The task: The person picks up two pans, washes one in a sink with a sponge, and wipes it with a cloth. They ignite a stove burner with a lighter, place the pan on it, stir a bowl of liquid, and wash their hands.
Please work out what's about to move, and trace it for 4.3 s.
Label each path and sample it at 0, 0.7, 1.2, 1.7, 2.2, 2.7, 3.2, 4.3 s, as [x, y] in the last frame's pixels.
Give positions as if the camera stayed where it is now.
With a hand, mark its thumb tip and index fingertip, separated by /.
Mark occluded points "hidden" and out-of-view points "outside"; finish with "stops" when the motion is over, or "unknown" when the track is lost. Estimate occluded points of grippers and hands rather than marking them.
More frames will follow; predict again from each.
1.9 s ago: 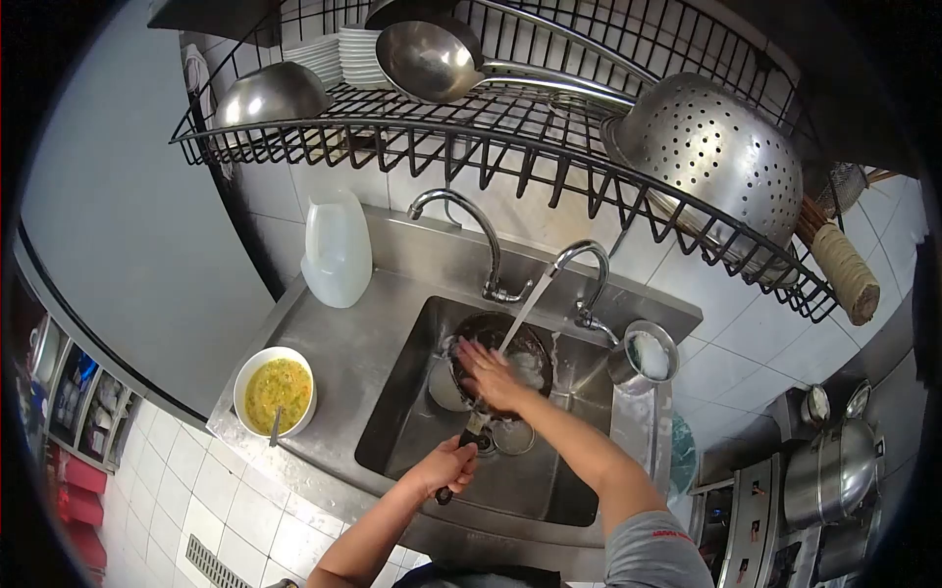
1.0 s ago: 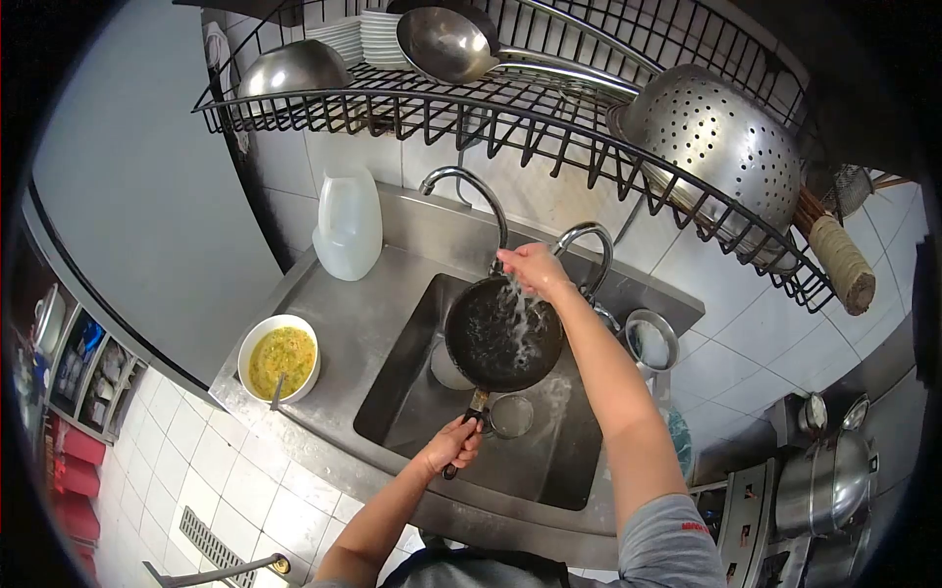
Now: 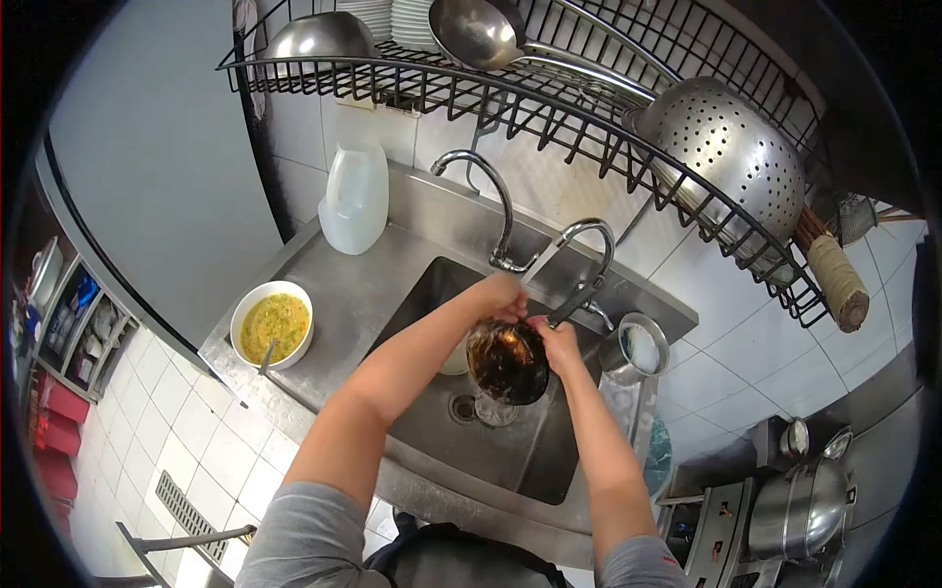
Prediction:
black frying pan: [508, 360] [480, 337] [485, 359] [506, 351] [507, 359] [499, 353] [539, 374] [653, 425]
left hand: [523, 288]/[526, 301] [535, 280]/[526, 274] [513, 270]/[509, 267] [540, 264]/[524, 283] [443, 314]/[458, 334] [443, 358]/[446, 365] [525, 278]/[526, 283] [532, 308]/[525, 319]
right hand: [535, 324]/[531, 327] [498, 293]/[501, 297] [528, 263]/[523, 264] [587, 460]/[616, 457] [485, 352]/[462, 361] [505, 411]/[501, 411] [560, 452]/[555, 438] [681, 485]/[692, 458]

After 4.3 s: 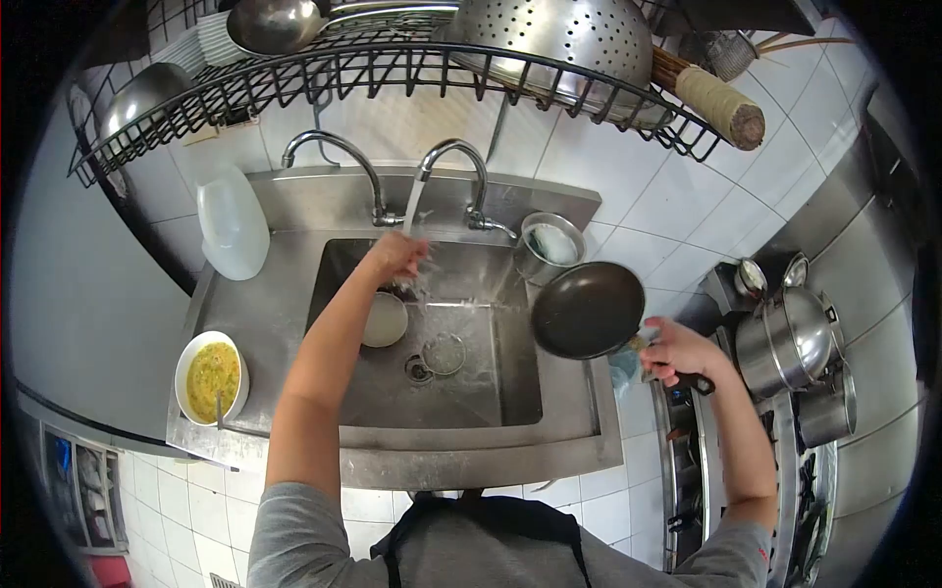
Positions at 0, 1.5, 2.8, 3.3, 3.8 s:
black frying pan: [587, 310] [384, 384] [347, 302] [332, 298] [340, 300]
left hand: [425, 248]/[423, 261] [401, 393]/[399, 396] [336, 400]/[338, 407] [322, 403]/[316, 403] [335, 410]/[336, 413]
right hand: [642, 357]/[643, 327] [381, 233]/[385, 234] [496, 250]/[506, 237] [506, 225]/[504, 224] [502, 221]/[510, 214]

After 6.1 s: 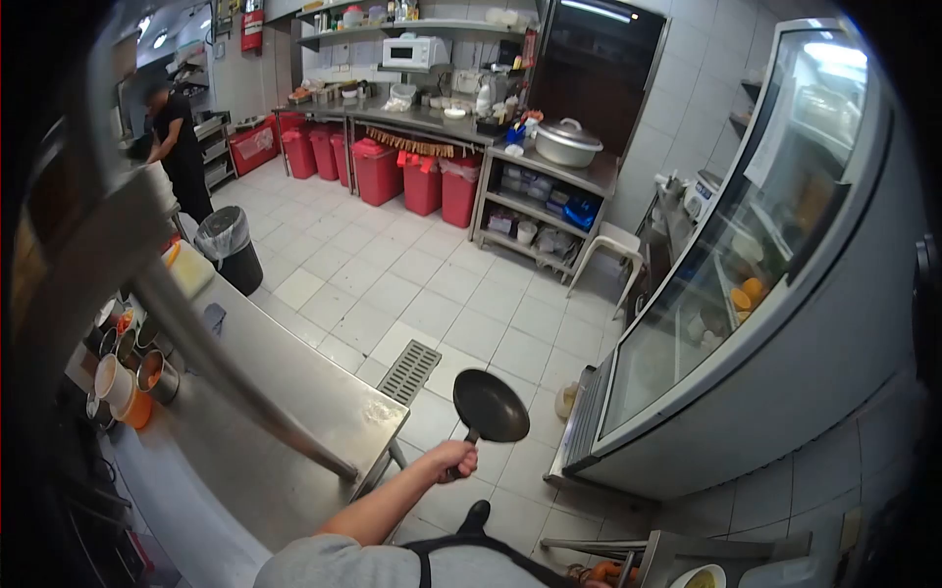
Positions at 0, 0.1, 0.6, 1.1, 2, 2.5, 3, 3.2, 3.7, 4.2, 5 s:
black frying pan: [490, 406] [493, 378] [393, 280] [372, 305] [373, 243] [377, 182] [376, 202] [368, 185] [381, 177] [378, 179] [333, 111]
white paper towel: hidden hidden hidden hidden hidden hidden hidden hidden hidden [424, 32] [346, 115]
left hand: [475, 439]/[467, 442] [476, 420]/[467, 422] [404, 315]/[400, 319] [389, 314]/[387, 314] [376, 246]/[375, 245] [380, 186]/[381, 184] [371, 200]/[373, 199] [372, 185]/[373, 185] [388, 178]/[389, 174] [384, 180]/[386, 176] [368, 123]/[371, 125]
right hand: [587, 582]/[591, 572] [592, 550]/[598, 540] [534, 301]/[530, 302] [587, 367]/[591, 372] [519, 240]/[524, 244] [433, 110]/[431, 111] [427, 43]/[426, 43] [425, 31]/[426, 30] [426, 34]/[429, 35] [424, 30]/[426, 30] [352, 116]/[352, 114]

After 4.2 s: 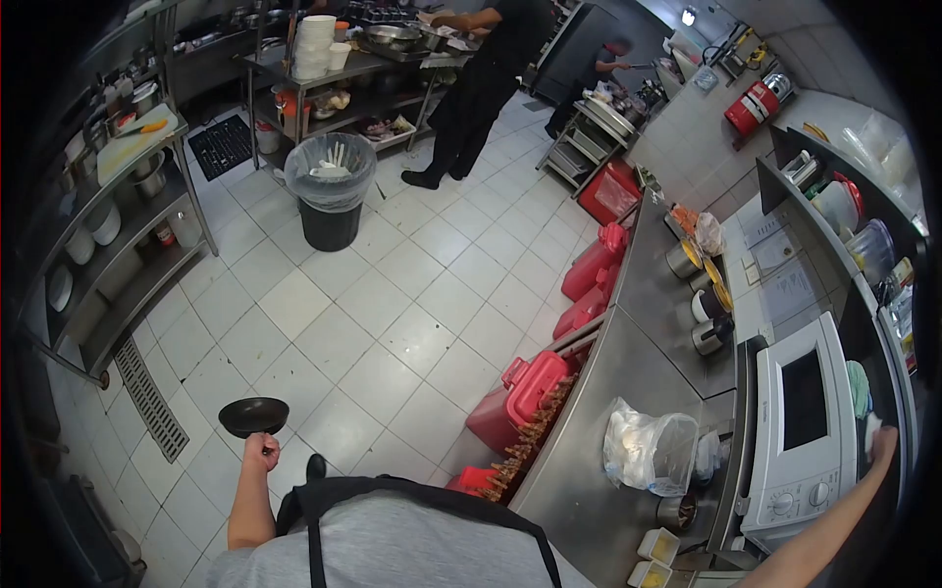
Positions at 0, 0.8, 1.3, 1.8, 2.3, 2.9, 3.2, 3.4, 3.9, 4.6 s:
black frying pan: [253, 416] [175, 213] [83, 210] [30, 302] hidden hidden hidden hidden hidden hidden
white paper towel: [873, 431] [146, 264] [107, 184] [32, 305] hidden hidden hidden hidden hidden hidden
left hand: [265, 431]/[260, 437] [164, 355]/[167, 365] [105, 300]/[110, 308] [58, 356]/[63, 359] unknown
right hand: [879, 429]/[878, 434] [162, 287]/[153, 282] [112, 206]/[110, 201] unknown

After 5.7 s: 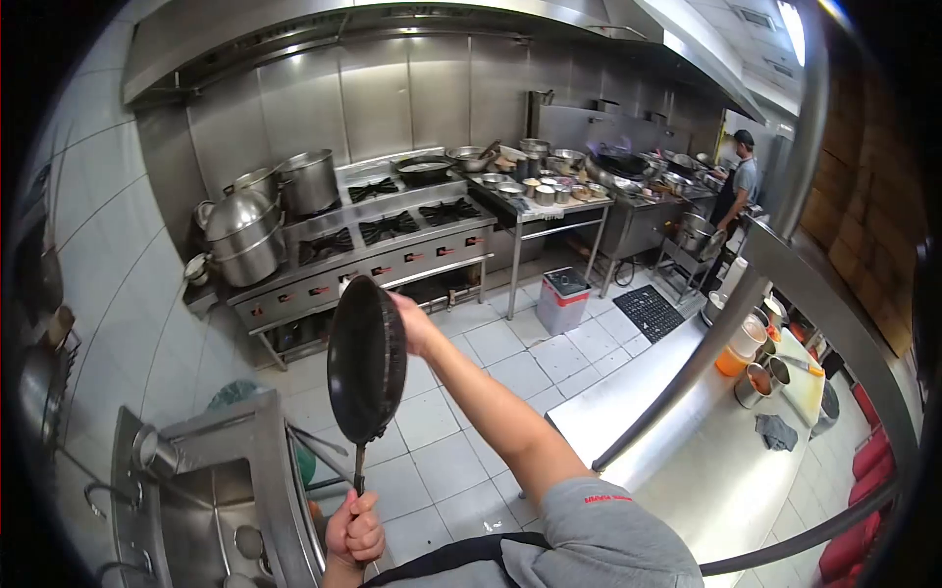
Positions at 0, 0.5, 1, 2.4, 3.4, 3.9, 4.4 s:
black frying pan: [367, 360] [398, 284] [365, 313] [449, 205] stops
white paper towel: [347, 284] [467, 366] [537, 361] hidden hidden [529, 203] [529, 203]
left hand: [353, 490]/[353, 512] [390, 327]/[391, 339] [367, 330]/[370, 333] [437, 208]/[438, 213] [473, 219]/[476, 222] [542, 254]/[544, 259] [578, 269]/[577, 273]
right hand: [377, 302]/[365, 301] [466, 359]/[461, 362] [527, 355]/[536, 359] [526, 294]/[527, 298] [537, 201]/[538, 199] [720, 195]/[723, 191] [761, 190]/[765, 191]

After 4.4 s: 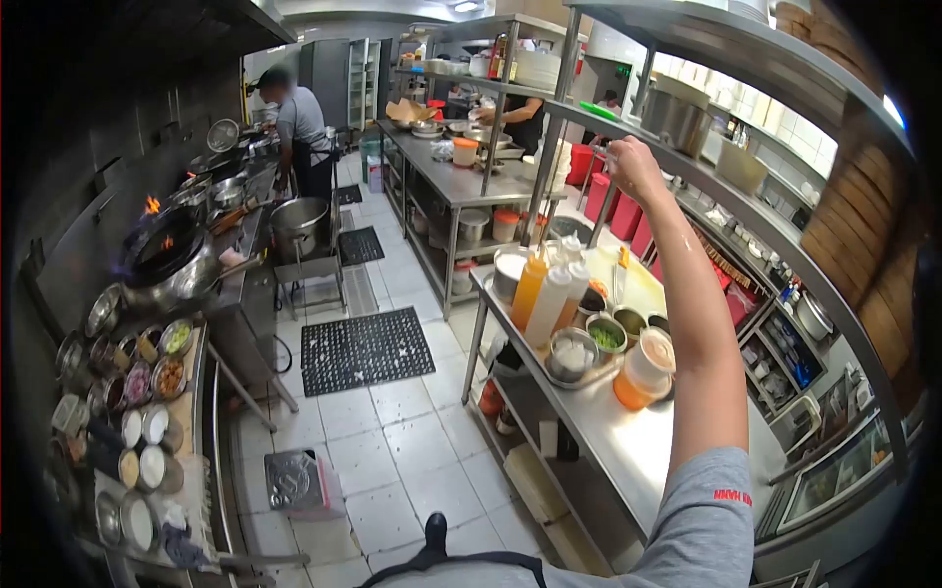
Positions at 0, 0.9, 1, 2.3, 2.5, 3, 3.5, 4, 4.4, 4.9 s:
green utility lighter: [598, 112] [538, 109] [493, 181] outside outside outside outside outside outside outside
left hand: [379, 543]/[378, 541] [368, 510]/[370, 515] [374, 462]/[377, 465] outside outside outside outside outside outside outside
right hand: [611, 159]/[615, 155] [563, 118]/[558, 106] [509, 175]/[502, 165] outside outside outside outside outside outside outside

